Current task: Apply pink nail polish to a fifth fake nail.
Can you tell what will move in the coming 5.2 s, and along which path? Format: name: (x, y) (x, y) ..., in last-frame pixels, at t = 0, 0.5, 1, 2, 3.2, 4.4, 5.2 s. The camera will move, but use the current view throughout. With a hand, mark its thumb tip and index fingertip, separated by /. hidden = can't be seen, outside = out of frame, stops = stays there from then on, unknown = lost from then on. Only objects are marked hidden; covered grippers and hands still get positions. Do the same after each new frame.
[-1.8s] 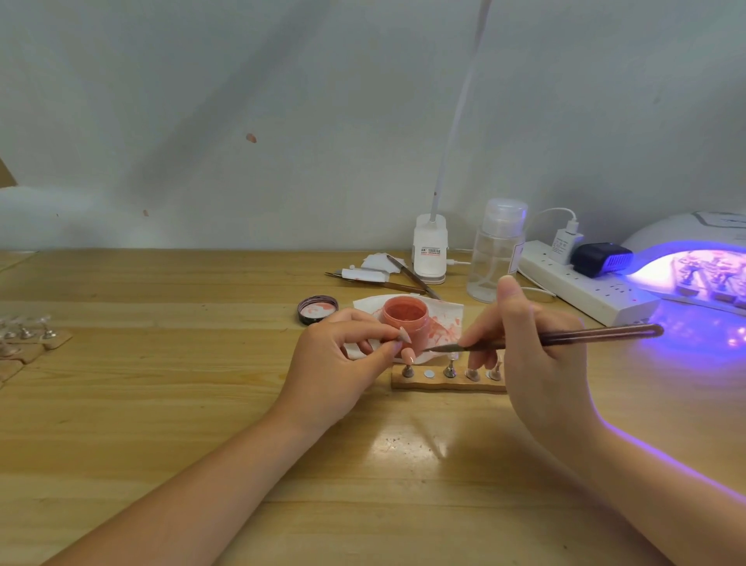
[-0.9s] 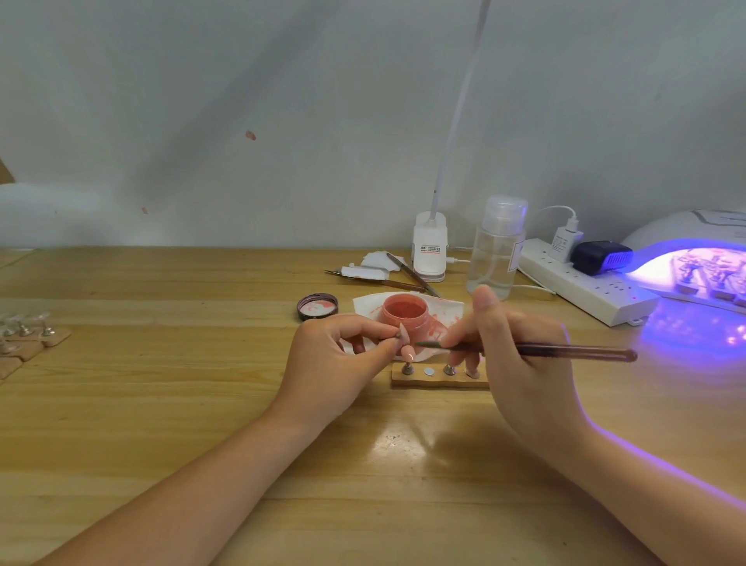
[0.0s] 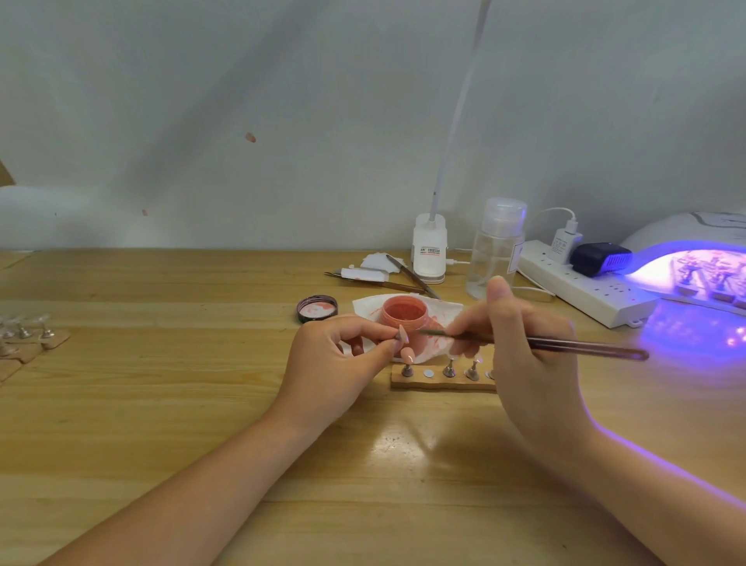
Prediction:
brown-handled nail brush: (532, 343) (535, 342) (531, 345) (536, 338) (487, 341) (487, 361) (479, 357)
fake nail on metal stand: (401, 336) (399, 333) (398, 331) (394, 325) (435, 338) (431, 367) (431, 367)
fake nail on metal stand: (449, 366) (449, 366) (449, 366) (449, 366) hidden (452, 364) (427, 347)
left hand: (402, 339)/(410, 337) (403, 338)/(409, 332) (400, 336)/(407, 328) (392, 332)/(407, 317) (431, 361)/(429, 338) (420, 384)/(407, 358) (437, 362)/(435, 350)
right hand: (492, 281)/(445, 333) (497, 279)/(450, 343) (495, 281)/(448, 344) (531, 265)/(459, 318) (425, 343)/(439, 319) (445, 367)/(446, 344) (416, 359)/(432, 325)

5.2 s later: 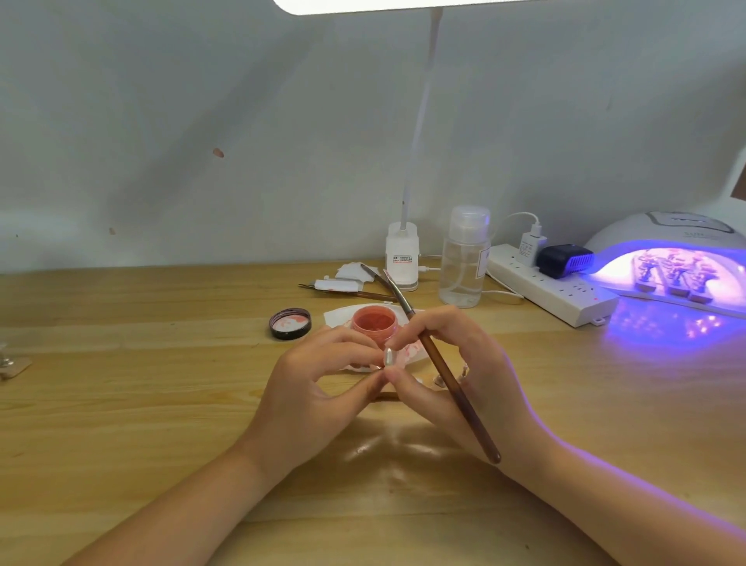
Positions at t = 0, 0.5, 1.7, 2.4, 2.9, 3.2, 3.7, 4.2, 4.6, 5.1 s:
brown-handled nail brush: (441, 364) (469, 263) (430, 258) (490, 274) (485, 364) (487, 363) (487, 351) (486, 349) (479, 344) (492, 345)
fake nail on metal stand: (388, 358) (362, 333) (356, 329) (357, 333) (362, 336) (364, 337) (364, 339) stops
left hand: (400, 372)/(399, 360) (368, 346)/(373, 334) (360, 338)/(368, 329) (361, 343)/(368, 338) (361, 346)/(372, 333) (362, 346)/(372, 335) (368, 348)/(375, 334) stops
right hand: (381, 369)/(394, 335) (432, 234)/(404, 255) (395, 241)/(410, 260) (469, 238)/(472, 274) (437, 307)/(412, 343) (455, 304)/(413, 349) (459, 289)/(414, 344) (460, 285)/(415, 347) (462, 288)/(411, 337) (468, 286)/(417, 340)

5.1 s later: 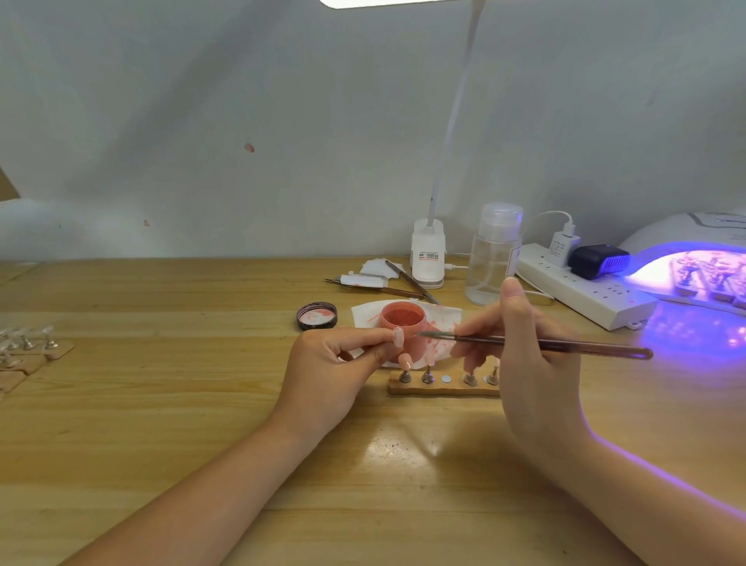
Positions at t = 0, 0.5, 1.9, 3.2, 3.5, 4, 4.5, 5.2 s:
brown-handled nail brush: (533, 344) (526, 344) (527, 337) (529, 365) (531, 363) (514, 357) (520, 344) (518, 334)
right hand: (509, 283)/(453, 336) (505, 286)/(453, 349) (483, 276)/(447, 338) (483, 305)/(440, 360) (483, 302)/(439, 363) (473, 300)/(431, 355) (481, 282)/(438, 343) (437, 301)/(444, 298)

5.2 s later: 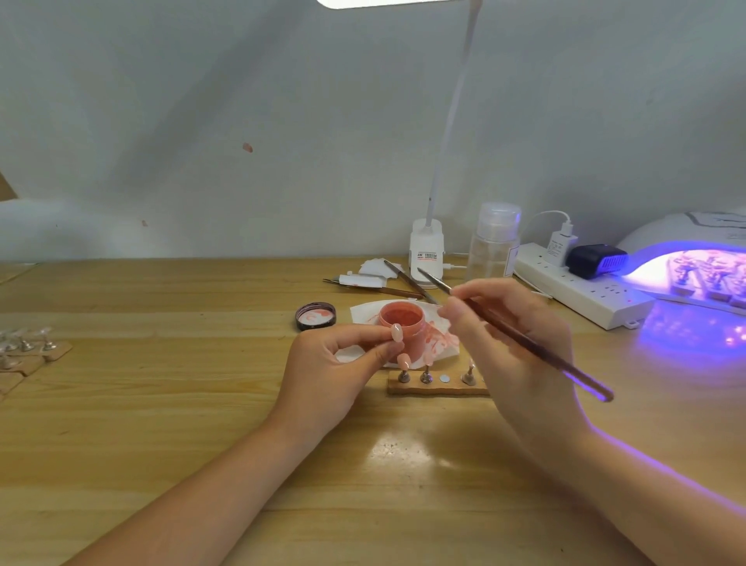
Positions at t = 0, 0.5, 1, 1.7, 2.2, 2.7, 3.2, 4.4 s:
brown-handled nail brush: (515, 334) (458, 361) (512, 361) (506, 369) (520, 383) (504, 367) (491, 387) (420, 268)
fake nail on metal stand: (396, 335) (410, 344) (458, 342) (450, 371) stops
fake nail on metal stand: (469, 373) (469, 373) (469, 373) (469, 373) (475, 371) (460, 349) (425, 363) (391, 331)
left hand: (406, 346)/(410, 333) (415, 357)/(423, 337) (436, 384)/(419, 345) (416, 388)/(407, 367) (419, 390)/(404, 367) (447, 382)/(421, 359) (433, 373)/(430, 372) (393, 340)/(403, 331)
right hand: (436, 301)/(442, 298) (396, 356)/(410, 312) (451, 348)/(455, 314) (447, 375)/(451, 331) (463, 378)/(463, 347) (451, 362)/(458, 329) (418, 374)/(429, 334) (374, 286)/(408, 290)

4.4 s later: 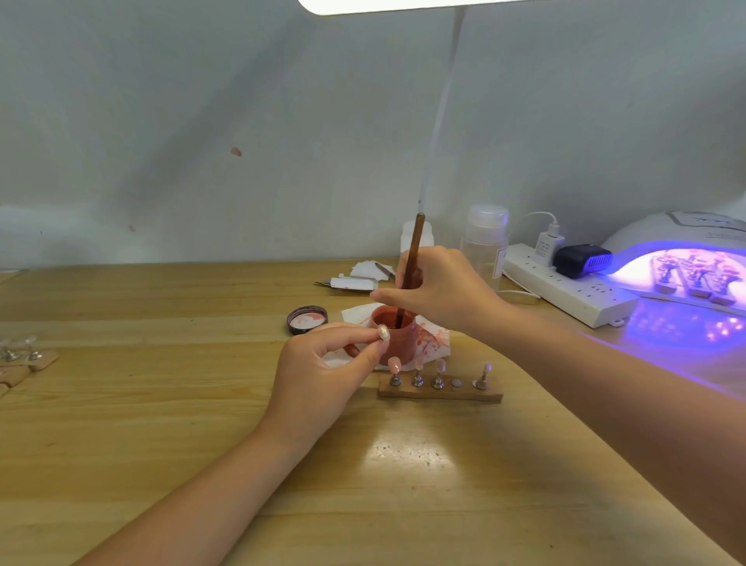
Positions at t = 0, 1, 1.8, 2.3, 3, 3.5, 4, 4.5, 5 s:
brown-handled nail brush: (410, 271) (497, 248) (506, 357) (501, 353) (517, 346) (514, 342) (493, 346) (527, 339) (505, 355)
fake nail on metal stand: (382, 335) (382, 333) (385, 336) (388, 339) stops
right hand: (365, 289)/(399, 293) (452, 227)/(474, 254) (461, 303)/(423, 350) (459, 298)/(424, 341) (470, 289)/(432, 339) (466, 291)/(431, 345) (445, 295)/(418, 340) (487, 283)/(447, 347) (461, 299)/(423, 343)

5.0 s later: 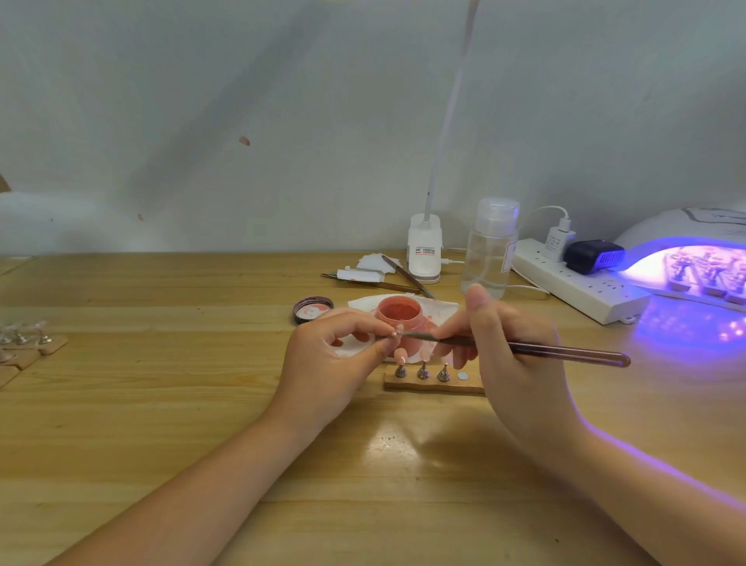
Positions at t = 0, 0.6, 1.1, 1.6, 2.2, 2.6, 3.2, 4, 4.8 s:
brown-handled nail brush: (515, 347) (511, 346) (539, 340) (499, 366) (515, 357) (524, 354) (523, 355) (520, 361) (505, 362)
right hand: (471, 289)/(431, 334) (464, 288)/(426, 336) (505, 277)/(450, 345) (417, 323)/(419, 329) (461, 290)/(429, 344) (472, 289)/(437, 343) (471, 287)/(436, 340) (467, 290)/(433, 353) (453, 301)/(426, 348)

